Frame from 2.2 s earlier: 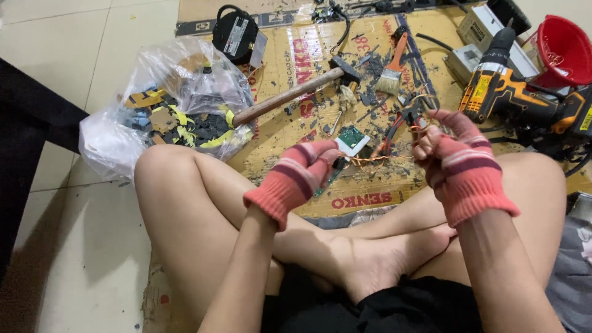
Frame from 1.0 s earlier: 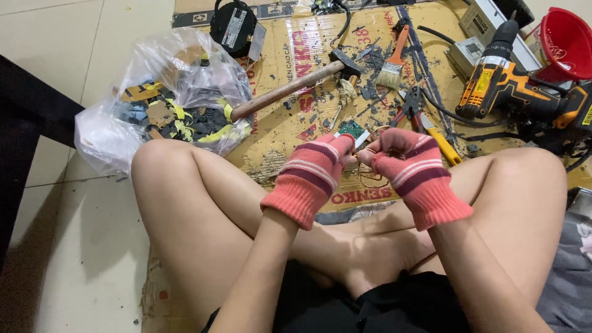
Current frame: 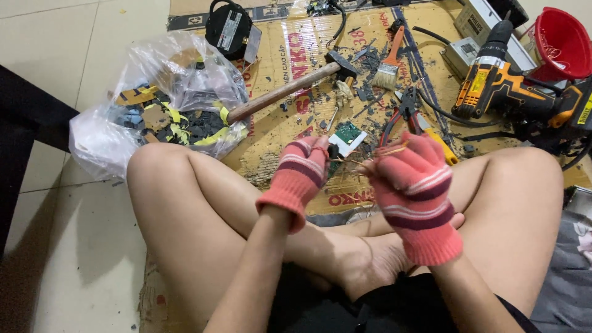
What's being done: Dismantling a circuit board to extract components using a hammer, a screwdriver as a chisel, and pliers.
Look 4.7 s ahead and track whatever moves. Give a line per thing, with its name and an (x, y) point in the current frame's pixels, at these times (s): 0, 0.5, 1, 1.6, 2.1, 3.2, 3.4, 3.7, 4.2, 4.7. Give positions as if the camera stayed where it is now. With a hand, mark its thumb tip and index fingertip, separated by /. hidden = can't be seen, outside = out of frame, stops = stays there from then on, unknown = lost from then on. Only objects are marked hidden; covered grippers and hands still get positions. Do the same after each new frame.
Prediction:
copper wire: (365, 159) (372, 163) (361, 166) (357, 193) (357, 193) (363, 180) (365, 173) (360, 146) (357, 143) (357, 156)
small black coil bobbin: (333, 152) (349, 150) (334, 154) (342, 162) (345, 168) (343, 163) (336, 162) (315, 144) (325, 141) (343, 148)
left hand: (325, 138)/(329, 142) (346, 138)/(351, 146) (336, 160)/(342, 149) (356, 171)/(351, 155) (354, 181)/(352, 163) (346, 165)/(349, 162) (333, 157)/(340, 156) (306, 136)/(314, 133) (324, 148)/(322, 132) (339, 148)/(346, 133)
right hand: (360, 164)/(371, 176) (383, 156)/(397, 156) (373, 167)/(372, 150) (355, 174)/(355, 177) (355, 178)/(355, 177) (371, 161)/(375, 167) (380, 148)/(381, 154) (410, 134)/(411, 138) (391, 139)/(396, 136) (330, 158)/(337, 150)

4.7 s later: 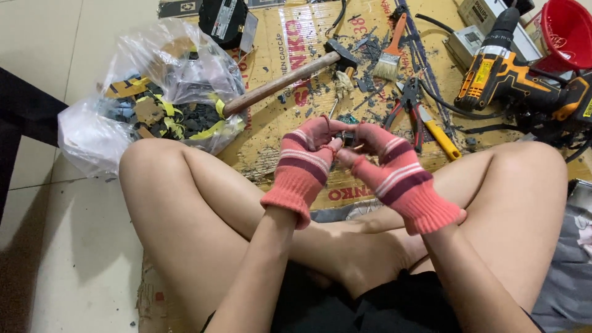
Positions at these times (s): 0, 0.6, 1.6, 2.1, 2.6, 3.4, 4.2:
copper wire: (361, 150) (380, 194) (384, 169) (391, 166) (379, 174) (345, 151) (361, 199)
small black coil bobbin: (346, 141) (356, 145) (298, 138) hidden hidden hidden hidden
left hand: (342, 140)/(349, 125) (348, 157)/(362, 138) (293, 138)/(295, 134) (179, 86)/(175, 86) (287, 99)/(263, 90) (325, 145)/(345, 139) (286, 164)/(338, 150)
right hand: (333, 152)/(340, 144) (367, 157)/(359, 149) (418, 107)/(400, 123) (432, 104)/(413, 118) (419, 113)/(395, 117) (341, 155)/(357, 141) (319, 167)/(341, 135)

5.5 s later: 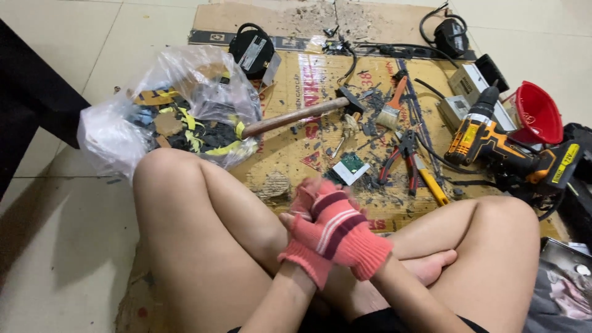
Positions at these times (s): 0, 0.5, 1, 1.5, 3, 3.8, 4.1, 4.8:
copper wire: hidden (286, 192) (334, 209) hidden (320, 202) (294, 198) (326, 193) (340, 189)
left hand: (311, 185)/(325, 182) (300, 167)/(311, 159) (322, 183)/(344, 185) (300, 173)/(352, 173) (328, 177)/(339, 176) (259, 162)/(291, 168) (325, 170)/(322, 168) (336, 190)/(339, 181)
right hand: (281, 212)/(313, 173) (317, 201)/(347, 156) (317, 194)/(331, 174) (332, 149)/(335, 172) (303, 218)/(314, 186) (318, 206)/(312, 197) (305, 199)/(316, 200) (341, 206)/(338, 201)

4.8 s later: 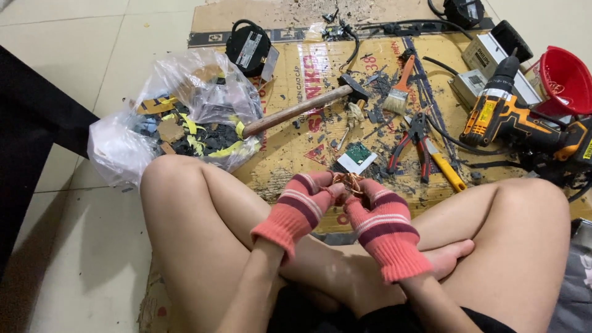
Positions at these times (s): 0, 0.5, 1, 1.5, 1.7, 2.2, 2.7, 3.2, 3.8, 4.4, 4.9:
copper wire: (349, 183) (328, 181) (354, 184) (448, 189) (520, 165) (568, 84) stops
left hand: (343, 186)/(347, 175) (320, 176)/(318, 171) (346, 180)/(344, 179) (367, 164)/(372, 174) (419, 162)/(411, 171) (411, 178)/(402, 174) (350, 183)/(342, 176) (344, 177)/(338, 170) (307, 148)/(312, 157) (322, 170)/(323, 171) (333, 186)/(331, 182)
right hand: (349, 202)/(347, 196) (342, 192)/(339, 189) (355, 185)/(362, 187) (466, 195)/(460, 199) (544, 160)/(532, 164) (511, 130)/(501, 134) (407, 158)/(402, 169) (382, 178)/(384, 178) (392, 186)/(390, 179) (390, 194)/(389, 187) (370, 186)/(367, 176)

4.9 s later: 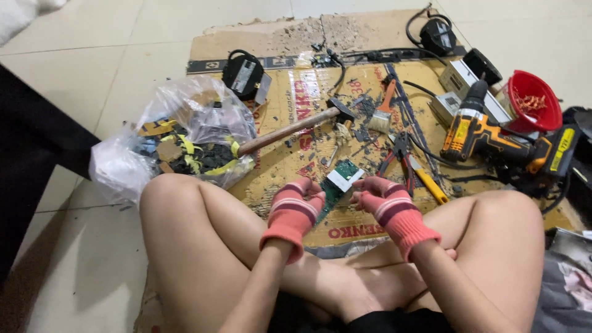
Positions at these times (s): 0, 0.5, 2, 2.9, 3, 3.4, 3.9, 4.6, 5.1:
green circuit board: (333, 190) (333, 190) (332, 184) (332, 185) (334, 183) (329, 147) (324, 158) (328, 161) (326, 184)
left hand: (323, 195)/(321, 192) (328, 209)/(314, 190) (322, 209)/(310, 183) (323, 207)/(317, 186) (328, 203)/(318, 184) (329, 176)/(310, 162) (344, 202)/(324, 179) (329, 182)/(316, 170) (318, 186)/(308, 173)
right hand: (357, 195)/(354, 185) (356, 186)/(358, 177) (341, 193)/(346, 177) (340, 187)/(350, 181) (343, 184)/(351, 181) (345, 158)/(352, 164) (338, 166)/(335, 178) (338, 176)/(335, 190) (370, 183)/(371, 187)

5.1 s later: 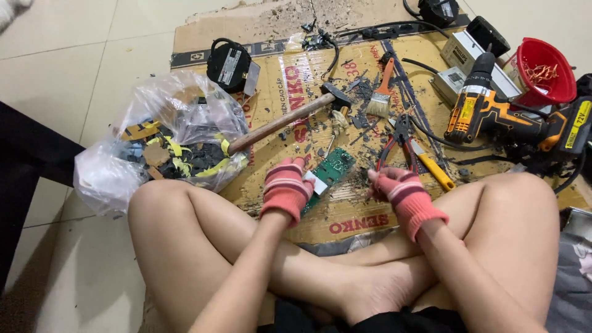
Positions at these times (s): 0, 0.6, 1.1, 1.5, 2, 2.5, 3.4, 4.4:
green circuit board: (323, 179) (321, 174) (324, 174) (326, 172) (328, 171) (326, 174) (332, 167) (339, 168)
screwdriver with wrapped handle: (338, 128) (333, 117) (329, 127) (336, 124) (348, 107) (363, 135) (385, 174) (393, 172)
left hand: (314, 182)/(303, 168) (320, 194)/(298, 170) (320, 197)/(304, 166) (319, 198)/(304, 164) (321, 201)/(310, 167) (327, 198)/(304, 168) (324, 192)/(314, 158) (331, 192)/(323, 158)
right hand: (370, 174)/(371, 177) (335, 136)/(336, 136) (346, 129)/(332, 120) (353, 130)/(351, 116) (352, 120)/(354, 112) (360, 160)/(372, 149) (373, 181)/(383, 178) (379, 182)/(380, 176)

